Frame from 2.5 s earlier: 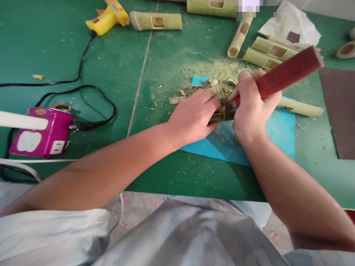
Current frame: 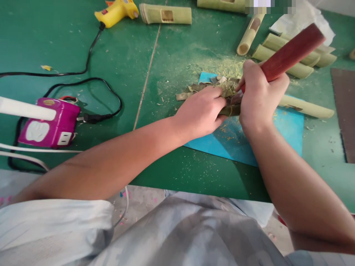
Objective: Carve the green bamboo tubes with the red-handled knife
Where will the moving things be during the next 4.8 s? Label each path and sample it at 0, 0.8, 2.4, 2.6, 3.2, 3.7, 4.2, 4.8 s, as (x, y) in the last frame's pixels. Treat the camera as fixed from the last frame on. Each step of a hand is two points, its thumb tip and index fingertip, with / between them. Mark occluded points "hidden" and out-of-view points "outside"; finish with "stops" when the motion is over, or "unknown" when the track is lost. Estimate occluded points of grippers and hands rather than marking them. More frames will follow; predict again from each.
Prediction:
red-handled carving knife: (277, 64) (278, 62) (300, 66) (315, 68) outside outside outside (287, 77)
short dark green bamboo tube: (227, 110) (227, 108) (226, 108) (233, 102) (244, 108) (244, 111) (233, 110) (225, 111)
left hand: (222, 116)/(221, 110) (224, 115)/(220, 111) (222, 113)/(220, 108) (225, 107)/(222, 102) (223, 107)/(231, 104) (228, 110)/(233, 105) (228, 117)/(221, 110) (222, 117)/(221, 107)
right hand: (248, 63)/(253, 83) (246, 66)/(254, 83) (280, 51)/(267, 79) unknown

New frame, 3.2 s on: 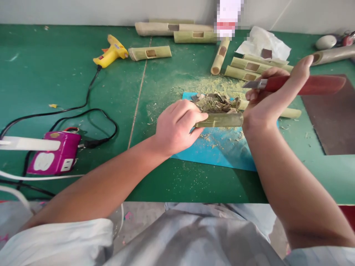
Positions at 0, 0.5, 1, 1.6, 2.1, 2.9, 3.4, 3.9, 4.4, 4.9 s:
red-handled carving knife: (297, 84) (296, 84) (293, 81) (242, 94) (243, 90) (226, 84) (236, 79) (233, 79) (235, 78) (230, 79)
short dark green bamboo tube: (216, 120) (217, 123) (212, 122) (207, 123) (208, 123) (203, 123) (207, 121) stops
left hand: (200, 121)/(205, 119) (205, 123)/(206, 119) (208, 128)/(202, 122) (205, 128)/(203, 120) (204, 128)/(203, 121) (206, 126)/(205, 124) stops
right hand: (323, 48)/(270, 79) (316, 57)/(269, 80) (279, 57)/(256, 87) (216, 90)/(221, 109) (218, 87)/(220, 107) (205, 90)/(220, 100) (214, 84)/(218, 98) (208, 87)/(215, 98) (215, 90)/(221, 97) (212, 92)/(217, 98)

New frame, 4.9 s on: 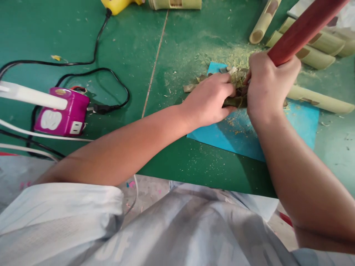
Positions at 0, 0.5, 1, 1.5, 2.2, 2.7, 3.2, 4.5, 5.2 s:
red-handled carving knife: (291, 41) (298, 41) (298, 40) (299, 39) (301, 39) (293, 42) (285, 42) (290, 40) (293, 41)

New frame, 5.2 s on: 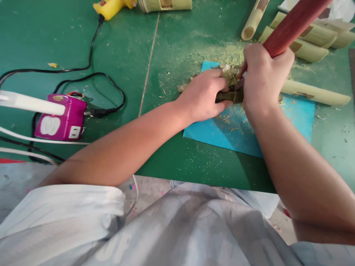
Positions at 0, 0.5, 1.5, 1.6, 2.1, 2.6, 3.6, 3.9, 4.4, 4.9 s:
red-handled carving knife: (282, 36) (281, 36) (280, 36) (275, 38) (282, 35) (273, 36) (284, 33) (287, 34) (299, 53) (298, 55)
short dark green bamboo tube: (227, 96) (226, 97) (227, 97) (225, 98) (227, 96) (225, 95) (228, 96) (228, 97) (231, 105) (229, 106)
left hand: (227, 103)/(226, 99) (228, 103)/(226, 99) (229, 104)/(227, 101) (230, 103)/(227, 101) (228, 103)/(226, 99) (230, 103)/(227, 99) (230, 103)/(225, 100) (227, 104)/(224, 100) (230, 111)/(228, 106) (227, 109)/(229, 104)

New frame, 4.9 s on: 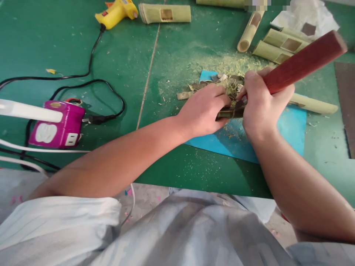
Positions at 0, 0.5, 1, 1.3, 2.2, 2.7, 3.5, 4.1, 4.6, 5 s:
red-handled carving knife: (290, 71) (286, 70) (284, 67) (284, 67) (284, 51) (281, 51) (276, 52) (266, 56) (273, 58) (266, 60)
short dark green bamboo tube: (227, 113) (227, 112) (228, 111) (227, 111) (229, 107) (227, 107) stops
right hand: (248, 71)/(251, 91) (248, 76)/(251, 94) (248, 76)/(250, 93) (246, 74)/(254, 93) (248, 68)/(254, 78) unknown

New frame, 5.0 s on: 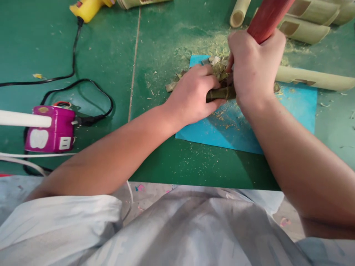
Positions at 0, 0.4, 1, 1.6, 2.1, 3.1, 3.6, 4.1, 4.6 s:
red-handled carving knife: (262, 27) (259, 27) (258, 28) (245, 38) (293, 15) (188, 80) (187, 70) (193, 102) (198, 112)
short dark green bamboo tube: (220, 94) (220, 93) (220, 93) (216, 94) (222, 93) (224, 100) (226, 101) (232, 102) (232, 103)
left hand: (221, 102)/(220, 94) (222, 102)/(220, 94) (222, 102)/(218, 94) (223, 100)/(222, 95) (221, 102)/(218, 95) (226, 78)/(219, 55) (210, 71)/(209, 54) (217, 101)/(232, 94) (225, 109)/(226, 104)
right hand: (235, 43)/(245, 51) (234, 46)/(240, 52) (232, 49)/(237, 54) (226, 50)/(247, 55) (250, 35)/(257, 49) (215, 100)/(216, 85) (231, 107)/(227, 101) (232, 108)/(232, 110) (231, 108)/(234, 109)

